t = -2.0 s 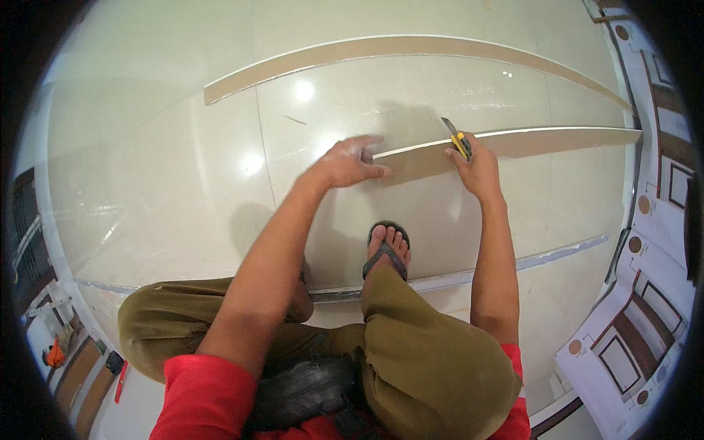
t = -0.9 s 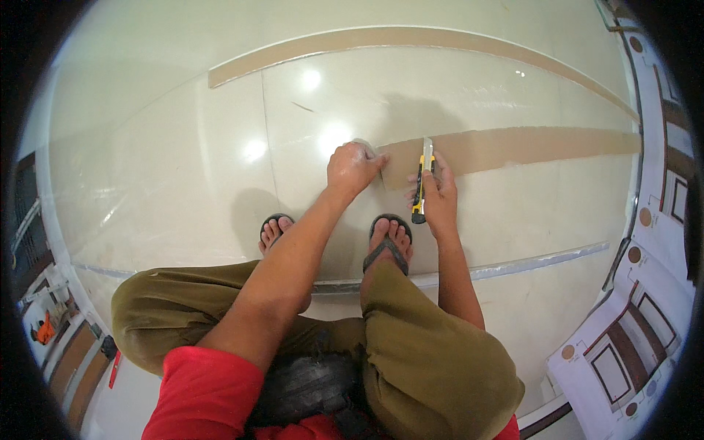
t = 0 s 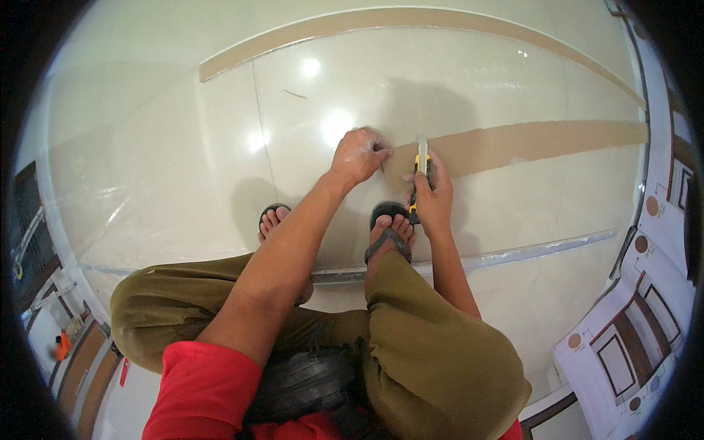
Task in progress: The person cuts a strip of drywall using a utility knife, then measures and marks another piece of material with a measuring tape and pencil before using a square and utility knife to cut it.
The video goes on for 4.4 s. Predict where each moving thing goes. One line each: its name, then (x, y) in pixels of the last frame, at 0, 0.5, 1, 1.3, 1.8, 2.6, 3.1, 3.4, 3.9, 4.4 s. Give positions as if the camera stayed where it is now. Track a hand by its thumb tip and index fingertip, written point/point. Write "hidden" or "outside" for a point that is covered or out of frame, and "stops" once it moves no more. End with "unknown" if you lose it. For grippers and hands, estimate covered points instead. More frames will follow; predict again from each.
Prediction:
yellow and black utility knife: (420, 176) (419, 187) (416, 184) (415, 186) (411, 186) (409, 187) (408, 188) (433, 190) (432, 191) (404, 191)
left hand: (387, 153)/(384, 149) (387, 161)/(386, 158) (385, 162)/(385, 159) (387, 161)/(387, 157) (383, 163)/(384, 159) (385, 163)/(386, 157) (386, 162)/(385, 156) (394, 169)/(387, 158) (404, 162)/(394, 159) (396, 155)/(391, 152)
right hand: (417, 174)/(425, 153) (417, 186)/(423, 166) (413, 186)/(417, 168) (414, 188)/(420, 169) (409, 191)/(413, 172) (406, 189)/(411, 169) (405, 193)/(409, 172) (433, 185)/(442, 165) (432, 187)/(441, 168) (402, 194)/(407, 175)

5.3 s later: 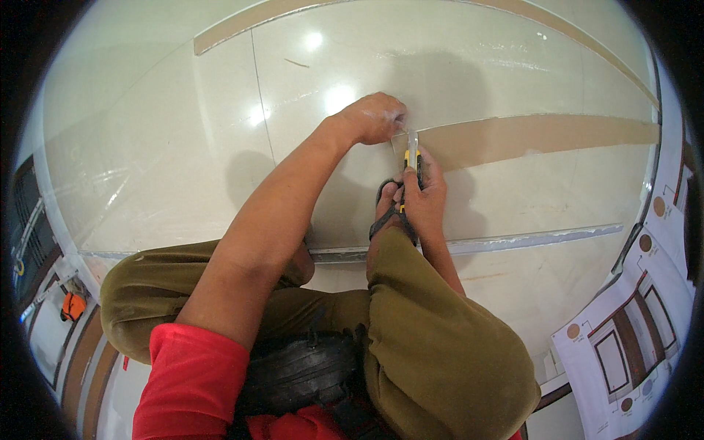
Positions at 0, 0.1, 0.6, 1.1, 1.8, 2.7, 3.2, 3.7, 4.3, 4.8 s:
wide brown drywall strip: (512, 136) (509, 135) (507, 136) (510, 136) (509, 136) (513, 137) (536, 135) (537, 131) (517, 131) (511, 131)
yellow and black utility knife: (411, 167) (410, 169) (407, 169) (406, 169) (401, 175) (435, 174) (503, 185) (496, 176) (463, 156) (464, 158)
left hand: (396, 126)/(392, 124) (393, 125)/(389, 123) (368, 116)/(367, 115) (378, 96)/(371, 93) (383, 109)/(378, 107) (380, 124)/(375, 123) (419, 168)/(410, 126) (401, 156)/(400, 126) (364, 138)/(356, 130) (360, 141)/(357, 135)
right hand: (409, 170)/(415, 149) (407, 173)/(412, 152) (405, 174)/(411, 152) (404, 177)/(407, 156) (399, 180)/(401, 159) (437, 170)/(446, 150) (500, 170)/(505, 177) (491, 162)/(496, 169) (463, 150)/(471, 134) (463, 148)/(469, 131)

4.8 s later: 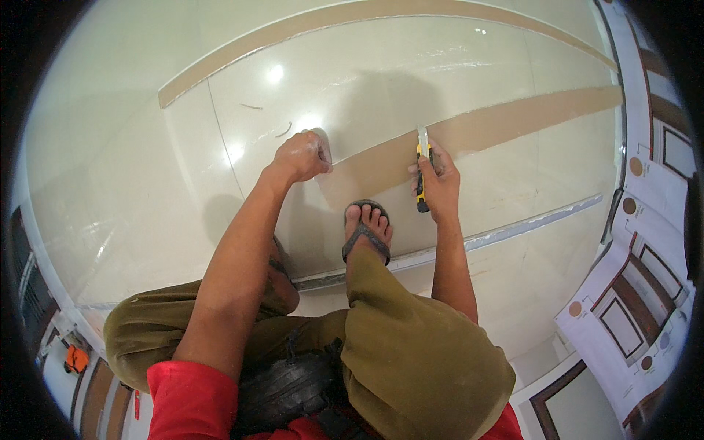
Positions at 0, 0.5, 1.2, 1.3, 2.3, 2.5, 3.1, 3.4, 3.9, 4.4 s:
yellow and black utility knife: (424, 167) (421, 168) (412, 172) (412, 171) (407, 171) (403, 176) (395, 178) (395, 179) stops
right hand: (421, 158)/(425, 140) (418, 159)/(423, 142) (411, 159)/(416, 143) (411, 160)/(415, 144) (404, 162)/(409, 146) (402, 166)/(406, 149) (396, 167)/(401, 150) (395, 169)/(400, 151) (397, 170)/(401, 152) (397, 174)/(401, 157)

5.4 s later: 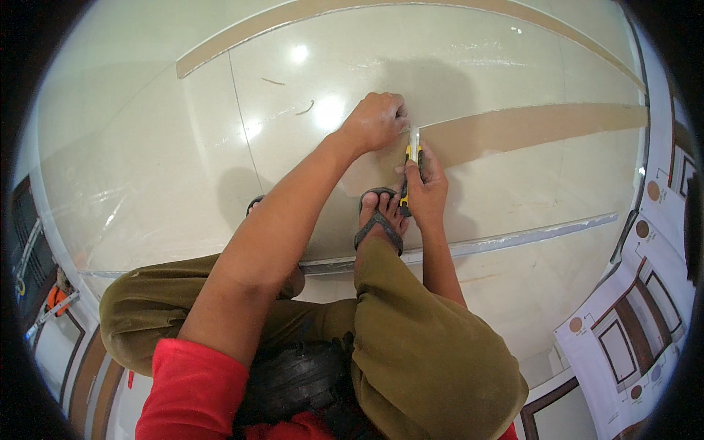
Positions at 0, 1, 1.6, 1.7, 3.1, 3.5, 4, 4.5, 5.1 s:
wide brown drywall strip: (484, 134) (478, 136) (478, 136) (478, 136) (479, 136) (479, 136) (486, 135) (502, 130) (503, 130)
yellow and black utility knife: (411, 166) (406, 170) (401, 172) (406, 172) (399, 174) (395, 176) (428, 166) (453, 181) (472, 184)
left hand: (403, 120)/(395, 118) (396, 119)/(387, 114) (379, 120)/(369, 115) (376, 119)/(368, 115) (372, 121)/(369, 118) (377, 127)/(372, 121) (388, 142)/(381, 137) (366, 119)/(353, 115) (381, 166)/(361, 138)
right hand: (408, 163)/(415, 144) (407, 166)/(413, 146) (402, 170)/(407, 150) (403, 171)/(409, 150) (396, 173)/(401, 153) (398, 174)/(403, 153) (428, 162)/(438, 147) (455, 166)/(458, 166) (472, 163)/(477, 166)

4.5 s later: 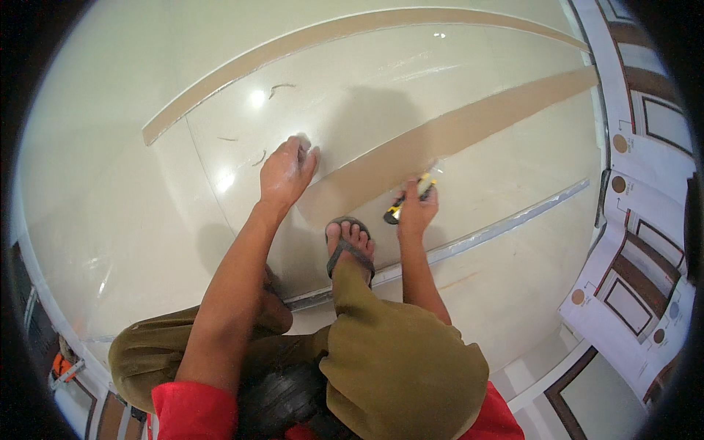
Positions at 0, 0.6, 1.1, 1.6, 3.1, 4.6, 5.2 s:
wide brown drywall strip: (445, 134) (448, 134) (442, 115) (439, 112) (432, 111) (448, 107) (393, 110)
yellow and black utility knife: (412, 195) (431, 193) (413, 195) (349, 178) (399, 153) (371, 174) (450, 96)
left hand: (318, 155)/(306, 153) (340, 196)/(318, 174) (325, 167)/(316, 153) (320, 168)/(316, 160) (300, 171)/(302, 168) (302, 173)/(298, 168) (206, 194)/(212, 171)
right hand: (411, 180)/(415, 179) (427, 173)/(433, 175) (408, 180)/(412, 176) (345, 191)/(351, 173) (400, 157)/(408, 130) (371, 173)/(380, 150) (443, 110)/(455, 89)

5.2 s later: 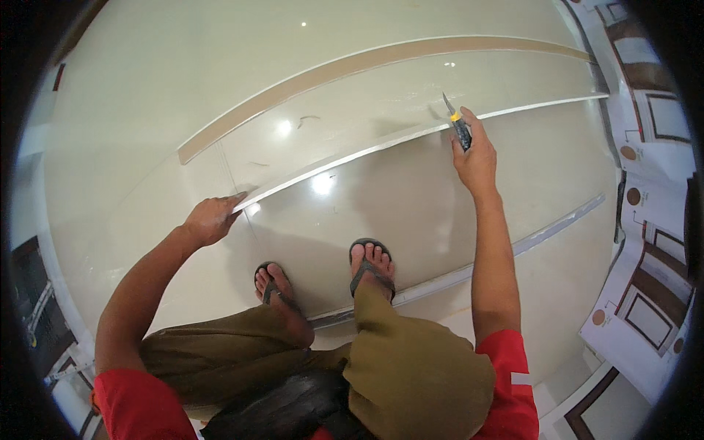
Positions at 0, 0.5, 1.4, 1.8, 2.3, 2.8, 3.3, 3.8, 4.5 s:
wide brown drywall strip: (407, 139) (361, 161) (319, 178) (320, 174) (320, 179) (334, 168) (327, 167) (334, 170) (334, 168)
yellow and black utility knife: (458, 123) (392, 139) (371, 145) (367, 144) (371, 144) (352, 122) (300, 200) (305, 193) (308, 190)
left hand: (235, 214)/(242, 194) (222, 240)/(221, 228) (266, 211)/(263, 206) (280, 202)/(278, 198) (242, 232)/(236, 221) (244, 208)/(230, 208) (242, 229)/(223, 203) (244, 245)/(219, 207) (245, 243)/(220, 207)
right hand: (453, 136)/(462, 115) (393, 152)/(395, 138) (356, 162)/(373, 147) (353, 161)/(370, 145) (359, 156)/(375, 140) (354, 139)/(374, 137) (299, 200)/(308, 177) (300, 194)/(309, 173) (302, 192)/(313, 172)

